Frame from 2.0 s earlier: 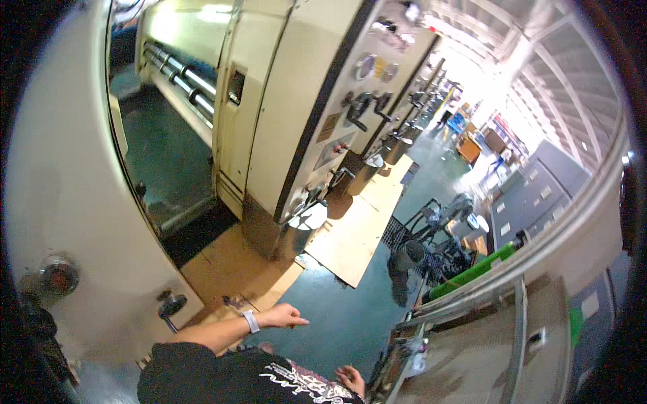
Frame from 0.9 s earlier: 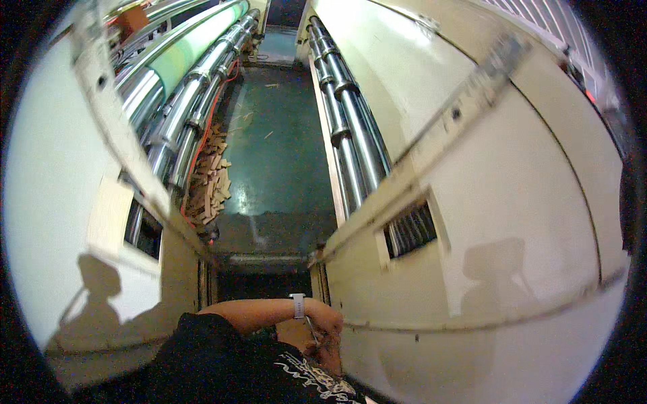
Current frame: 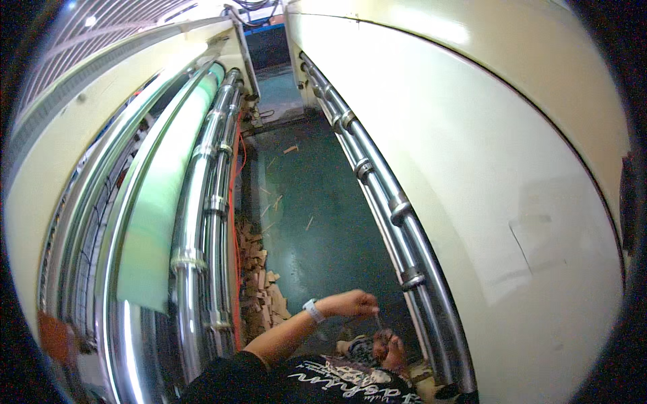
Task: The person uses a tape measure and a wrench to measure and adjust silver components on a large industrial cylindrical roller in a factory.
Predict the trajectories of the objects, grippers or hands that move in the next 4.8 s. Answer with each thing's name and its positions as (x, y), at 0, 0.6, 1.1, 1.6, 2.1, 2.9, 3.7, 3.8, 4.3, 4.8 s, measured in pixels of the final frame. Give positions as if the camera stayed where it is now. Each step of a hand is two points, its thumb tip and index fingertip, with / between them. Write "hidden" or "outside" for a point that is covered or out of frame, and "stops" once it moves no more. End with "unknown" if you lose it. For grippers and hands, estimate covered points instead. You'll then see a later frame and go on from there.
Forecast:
silver hex wrench: (378, 323) hidden hidden hidden hidden (279, 171) (280, 149) (281, 147) (318, 124) (322, 111)
green tape measure: hidden hidden hidden hidden hidden hidden hidden hidden (316, 123) (309, 110)
left hand: (375, 311)/(368, 313) (319, 177)/(319, 182) (281, 164)/(279, 167) (266, 153)/(264, 157) (266, 127)/(265, 130) (283, 160)/(283, 166) (286, 166)/(289, 170) (288, 166)/(291, 170) (322, 117)/(311, 128) (300, 104)/(315, 111)
right hand: (391, 332)/(378, 334) (327, 192)/(318, 198) (337, 160)/(334, 167) (326, 155)/(326, 164) (291, 159)/(289, 168) (272, 161)/(271, 163) (277, 146)/(280, 150) (278, 144)/(279, 149) (312, 123)/(319, 123) (317, 109)/(321, 114)

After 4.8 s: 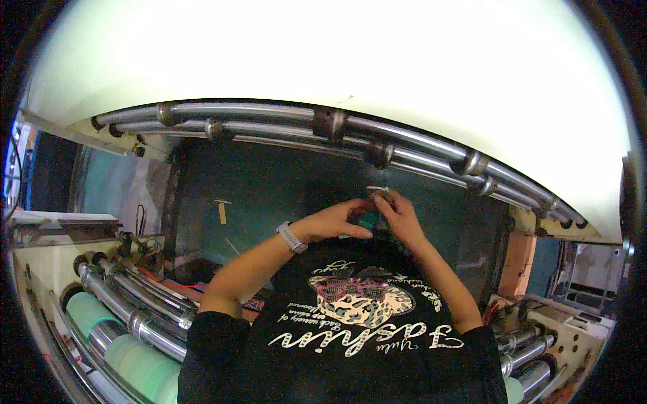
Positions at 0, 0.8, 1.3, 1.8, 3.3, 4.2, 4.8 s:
silver hex wrench: (379, 190) (354, 160) (309, 201) (321, 196) (326, 136) (309, 147) (331, 141)
green tape measure: (368, 217) (297, 202) (296, 216) (307, 194) (255, 203) (250, 206) (259, 203)
left hand: (369, 238)/(372, 204) (299, 197)/(304, 189) (298, 188)/(306, 191) (305, 196)/(310, 198) (251, 182)/(261, 184) (245, 186)/(254, 189) (254, 181)/(264, 183)
right hand: (377, 199)/(377, 193) (361, 156)/(356, 166) (317, 204)/(321, 203) (320, 196)/(320, 194) (323, 149)/(319, 152) (309, 150)/(301, 164) (317, 152)/(315, 166)

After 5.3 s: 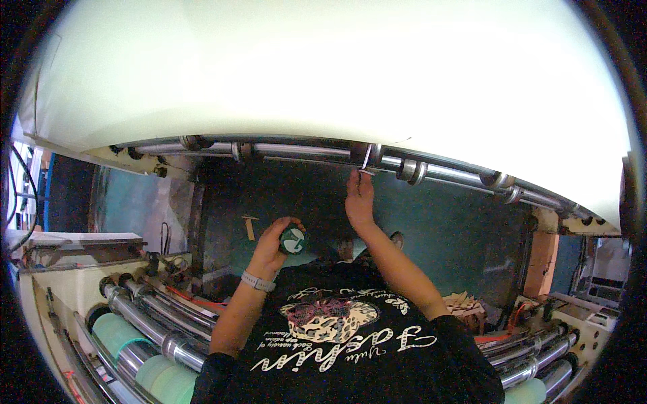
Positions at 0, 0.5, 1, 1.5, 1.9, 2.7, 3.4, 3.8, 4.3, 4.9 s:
silver hex wrench: (366, 162) (325, 177) (338, 180) (374, 150) (410, 157) (446, 172) (422, 223) (453, 240) (467, 241) (458, 237)
green tape measure: (292, 240) (294, 239) (291, 240) (293, 246) (303, 224) (337, 221) (406, 225) (439, 236) (445, 235) (445, 249)
wide steel shaft collar: (366, 154) (366, 154) (366, 154) (366, 143) (392, 134) (434, 157) (449, 161) (458, 164) stops
left hand: (286, 218)/(295, 220) (290, 219)/(298, 220) (286, 221)/(295, 224) (286, 226)/(295, 227) (296, 203)/(306, 205) (333, 198)/(341, 200) (410, 205)/(412, 211) (450, 223)/(446, 232) (446, 232)/(443, 231) (459, 258)/(446, 250)
right hand: (351, 176)/(352, 179) (335, 156)/(326, 169) (356, 150)/(342, 171) (375, 147)/(372, 170) (406, 167)/(408, 161) (437, 179)/(445, 183) (411, 242)/(422, 226) (437, 250)/(447, 248) (457, 245)/(454, 250) (445, 244)/(445, 249)

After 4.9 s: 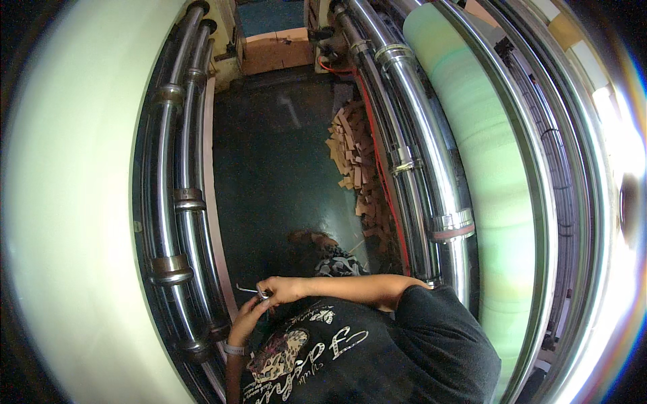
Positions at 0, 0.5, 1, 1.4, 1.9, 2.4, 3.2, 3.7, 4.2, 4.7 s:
silver hex wrench: (252, 291) (258, 287) (263, 291) (263, 290) (264, 287) (275, 258) hidden hidden (288, 2) outside
green tape measure: (267, 307) (275, 309) hidden hidden hidden hidden (243, 100) (285, 4) outside outside
left hand: (268, 300)/(268, 296) (274, 299)/(277, 293) (278, 301)/(281, 298) (277, 300)/(280, 297) (279, 297)/(283, 293) (275, 269)/(289, 275) (243, 86)/(253, 91) outside outside outside
right hand: (263, 307)/(268, 299) (270, 305)/(272, 297) (275, 307)/(276, 300) (274, 306)/(276, 299) (275, 302)/(278, 296) (279, 269)/(284, 267) (282, 121)/(284, 125) (300, 38)/(297, 44) outside/(292, 5) outside

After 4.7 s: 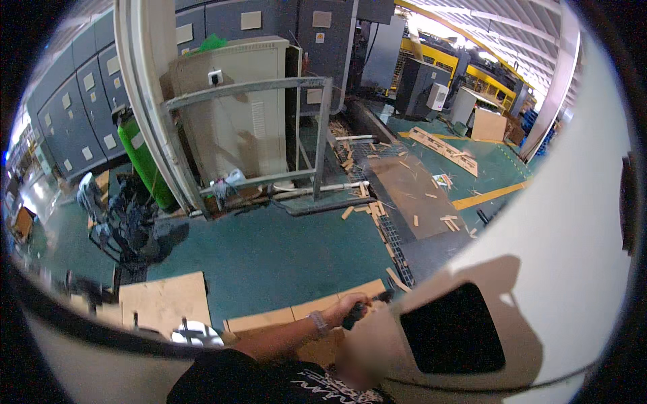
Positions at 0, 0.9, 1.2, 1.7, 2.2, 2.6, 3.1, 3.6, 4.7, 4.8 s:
silver hex wrench: (380, 358) (380, 186) (402, 181) (467, 200) (515, 246) (530, 306) (527, 375) outside (487, 403) (488, 403)
green tape measure: (353, 315) hidden hidden (467, 191) (522, 234) (548, 279) (570, 337) (566, 382) hidden hidden
left hand: (367, 297)/(368, 306) (311, 177)/(309, 181) (371, 152)/(370, 155) (471, 195)/(468, 199) (524, 242)/(521, 243) (549, 289)/(546, 287) (570, 347)/(569, 345) unknown
right hand: (344, 353)/(342, 358) (373, 181)/(370, 190) (400, 179)/(398, 187) (467, 196)/(464, 203) (516, 242)/(512, 247) (529, 299)/(530, 305) (529, 370)/(527, 377) outside (491, 400)/(489, 401) (491, 401)/(489, 402)

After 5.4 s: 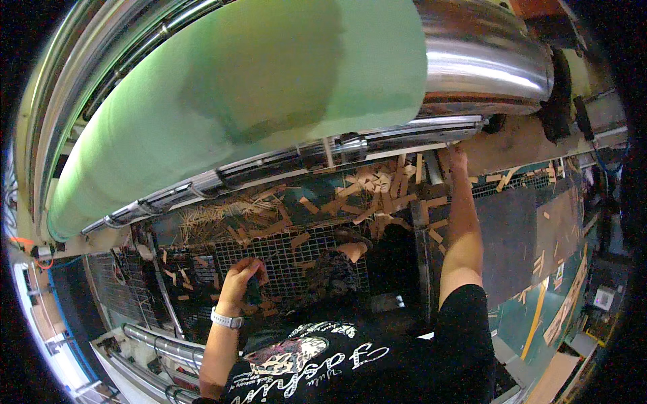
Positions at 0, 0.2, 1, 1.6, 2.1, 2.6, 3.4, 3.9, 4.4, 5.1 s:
silver hex wrench: (452, 147) (422, 166) (208, 288) (174, 256) (230, 313) (224, 253) (211, 218) (258, 211) (215, 197) (226, 195)
green tape measure: (252, 290) (243, 303) (207, 310) (158, 288) (122, 272) (153, 254) (180, 225) (128, 247) (135, 221) (136, 217)
left hand: (256, 262)/(261, 270) (238, 274)/(246, 279) (199, 296)/(202, 281) (158, 288)/(167, 279) (137, 268)/(139, 271) (160, 253)/(165, 253) (191, 216)/(190, 218) (137, 243)/(138, 240) (138, 218)/(139, 215) (137, 214)/(138, 212)
right hand: (451, 145)/(451, 148) (436, 165)/(434, 169) (206, 305)/(204, 297) (169, 275)/(175, 272) (219, 284)/(218, 279) (205, 233)/(206, 237) (209, 208)/(209, 216) (252, 198)/(248, 206) (213, 190)/(212, 193) (223, 190)/(224, 189)

